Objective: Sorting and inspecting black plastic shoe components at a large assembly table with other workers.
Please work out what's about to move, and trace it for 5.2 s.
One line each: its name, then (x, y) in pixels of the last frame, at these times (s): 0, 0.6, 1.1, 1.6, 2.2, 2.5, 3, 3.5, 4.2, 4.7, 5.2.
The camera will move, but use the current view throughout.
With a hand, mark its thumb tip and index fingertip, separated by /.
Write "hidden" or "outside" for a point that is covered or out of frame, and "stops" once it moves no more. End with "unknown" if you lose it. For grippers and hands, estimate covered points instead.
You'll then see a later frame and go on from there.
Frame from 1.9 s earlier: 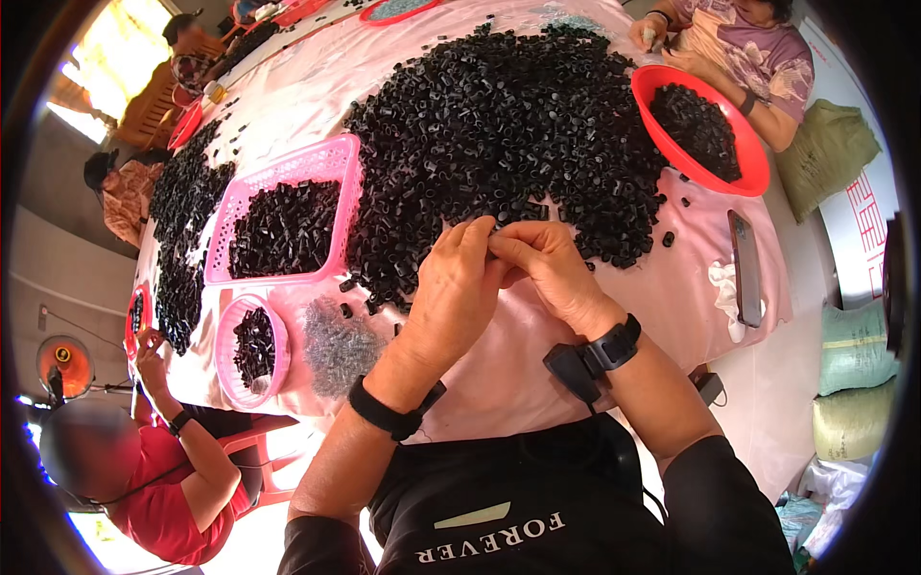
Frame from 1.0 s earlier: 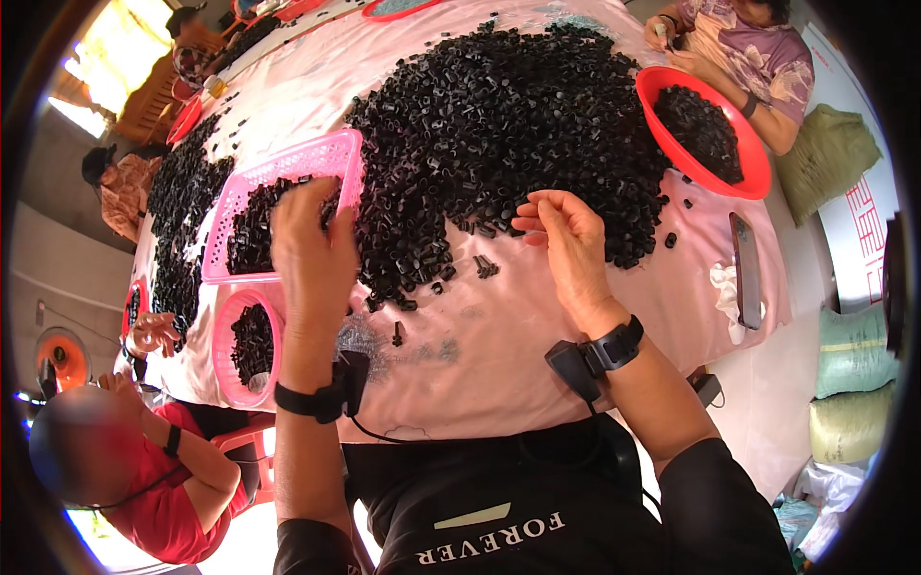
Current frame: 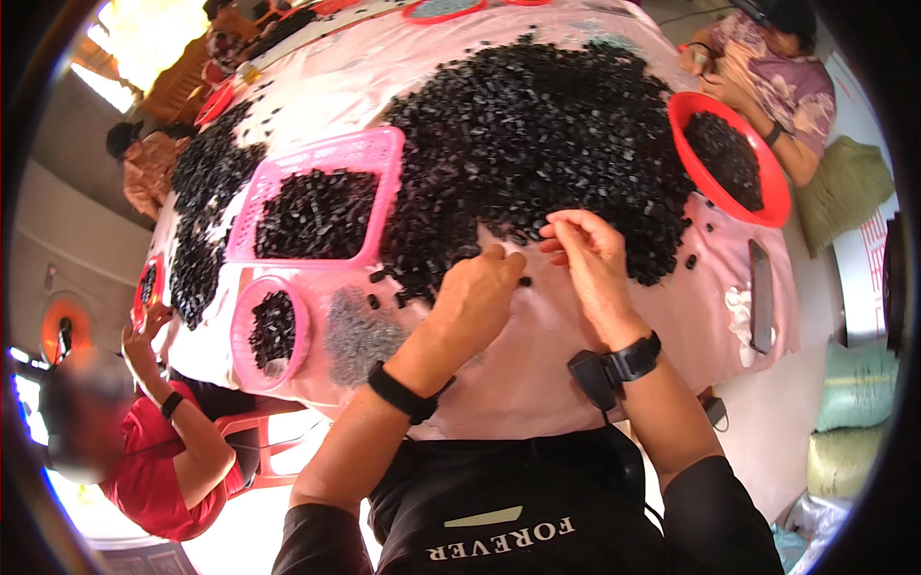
black plastic plunger pin: (425, 331) (425, 331) (425, 331) (425, 331) (425, 331) (425, 331) (425, 331) (425, 331) (413, 332) (404, 333) (392, 319)
left hand: (506, 286)/(507, 277) (251, 285)/(234, 272) (450, 264)/(465, 249) (481, 231)/(494, 215) (497, 250)/(504, 236) (503, 250)/(507, 239) (433, 227)/(439, 218) (303, 304)/(308, 297) (429, 334)/(426, 326) (381, 335)/(381, 322) (384, 336)/(389, 320)
right hand: (558, 220)/(549, 218) (560, 218)/(549, 219) (559, 221)/(548, 220) (560, 221)/(548, 220) (559, 221)/(546, 219) (570, 215)/(558, 209) (559, 224)/(550, 207) (538, 239)/(524, 225) (521, 254)/(512, 249) (515, 267)/(507, 256) (514, 270)/(505, 260)

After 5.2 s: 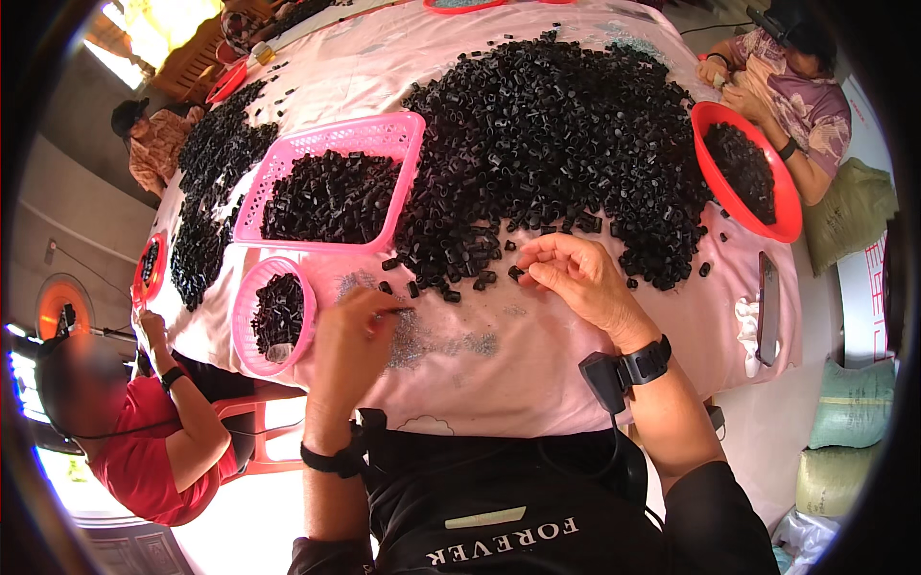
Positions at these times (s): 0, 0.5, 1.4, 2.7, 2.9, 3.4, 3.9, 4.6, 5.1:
left hand: (392, 326)/(398, 310) (412, 307)/(410, 285) (472, 240)/(485, 230) (496, 290)/(507, 273) (489, 281)/(494, 260) (496, 288)/(506, 273) (494, 290)/(506, 273) (496, 273)/(510, 250) (498, 278)/(507, 258)
right hand: (529, 266)/(521, 255) (530, 266)/(521, 256) (527, 268)/(512, 259) (556, 231)/(540, 226) (586, 216)/(570, 208) (570, 232)/(558, 202) (574, 223)/(559, 205) (567, 227)/(551, 217) (559, 228)/(546, 216)

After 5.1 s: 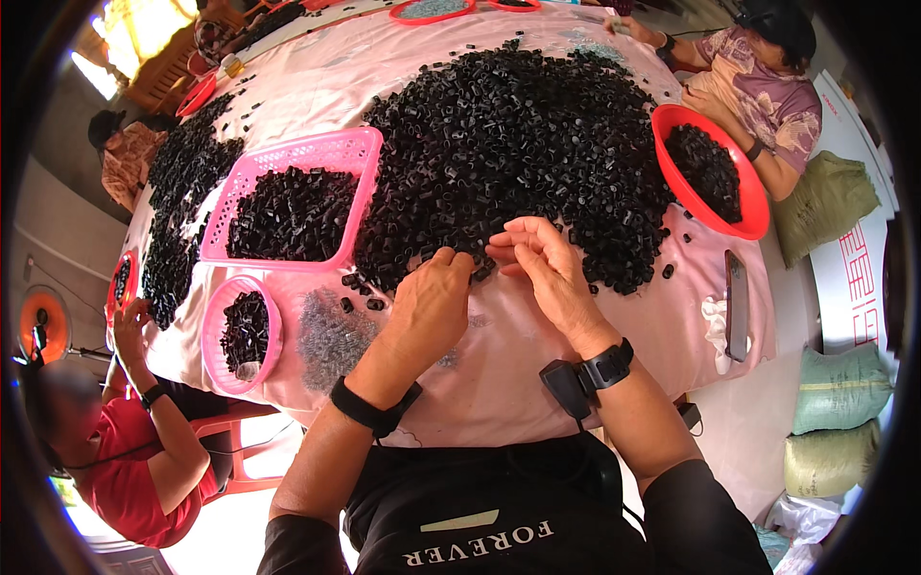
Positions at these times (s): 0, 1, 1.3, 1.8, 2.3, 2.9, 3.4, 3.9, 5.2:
black plastic cord lock shell: hidden hidden hidden hidden hidden (490, 276) (454, 238) (421, 226) (479, 257)
left hand: (459, 289)/(467, 269) (433, 273)/(432, 234) (443, 269)/(446, 231) (433, 247)/(438, 219) (459, 232)/(474, 216) (484, 291)/(497, 284) (453, 251)/(466, 243) (424, 235)/(437, 229) (473, 267)/(480, 230)
right hand: (518, 237)/(505, 226) (507, 250)/(495, 221) (507, 253)/(495, 215) (500, 259)/(491, 212) unknown

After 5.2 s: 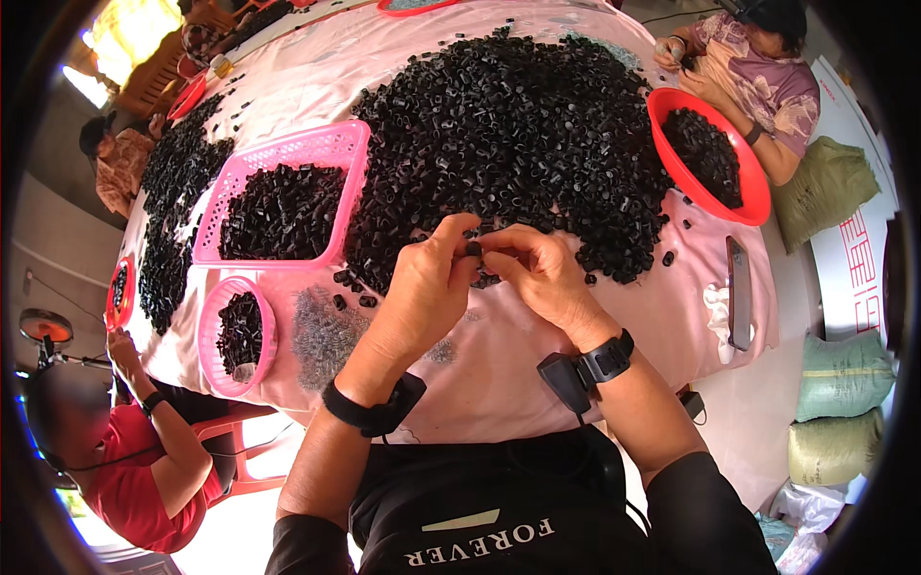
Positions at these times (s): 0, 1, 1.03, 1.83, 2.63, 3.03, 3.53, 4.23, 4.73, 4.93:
black plastic cord lock shell: (472, 249) (516, 222) (516, 222) (525, 217) (508, 233) (499, 241) (476, 265) (491, 245) (488, 247) (482, 251)
left hand: (467, 260)/(472, 221) (477, 278)/(492, 261) (478, 284)/(493, 267) (440, 263)/(460, 248) (443, 300)/(453, 295) (444, 318)/(453, 307) (453, 261)/(462, 251) (451, 264)/(460, 250) (452, 268)/(460, 255) (452, 256)/(457, 242)
right hand: (486, 259)/(477, 246) (512, 228)/(507, 212) (513, 227)/(507, 212) (522, 221)/(521, 216) (507, 237)/(507, 234) (493, 249)/(496, 243) (480, 273)/(478, 266) (490, 250)/(491, 248) (490, 254)/(490, 249) (483, 260)/(486, 256)

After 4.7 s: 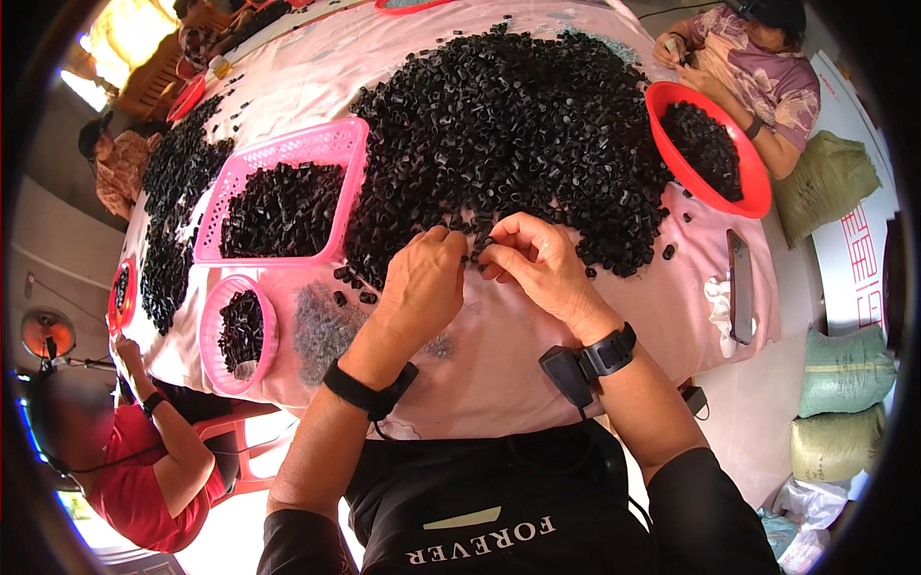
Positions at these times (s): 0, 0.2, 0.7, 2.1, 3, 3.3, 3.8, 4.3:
left hand: (451, 263)/(459, 250) (451, 251)/(456, 237) (468, 246)/(477, 234) (489, 271)/(484, 240) (481, 254)/(470, 241) (349, 208)/(331, 178) (453, 258)/(473, 242) (463, 245)/(480, 231)
right hand: (489, 248)/(488, 244) (482, 254)/(485, 251) (481, 256)/(478, 254) (488, 251)/(483, 264) (507, 218)/(492, 241) (525, 208)/(512, 219) (512, 223)/(495, 219) (511, 225)/(496, 220)

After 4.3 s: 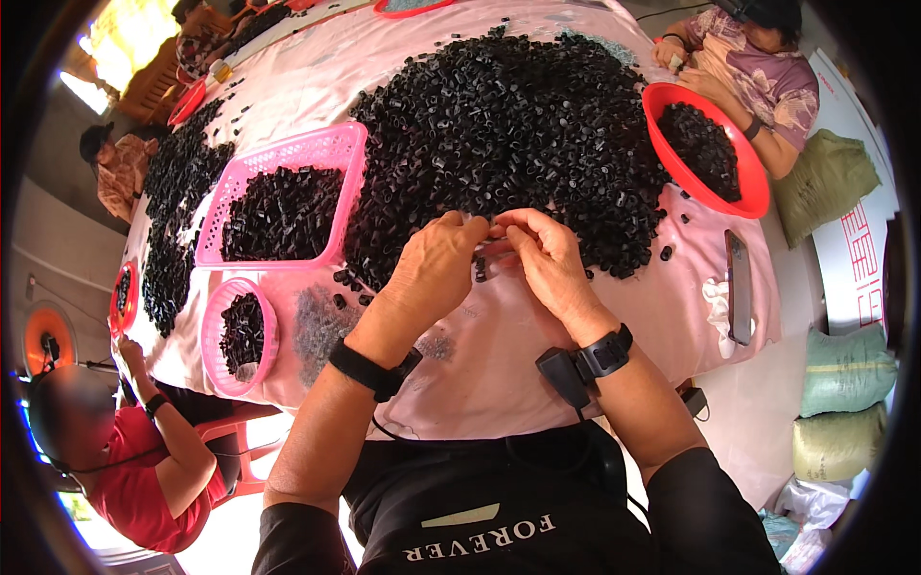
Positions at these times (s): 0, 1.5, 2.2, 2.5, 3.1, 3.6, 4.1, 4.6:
right hand: (509, 228)/(494, 223) (483, 254)/(472, 250) stops

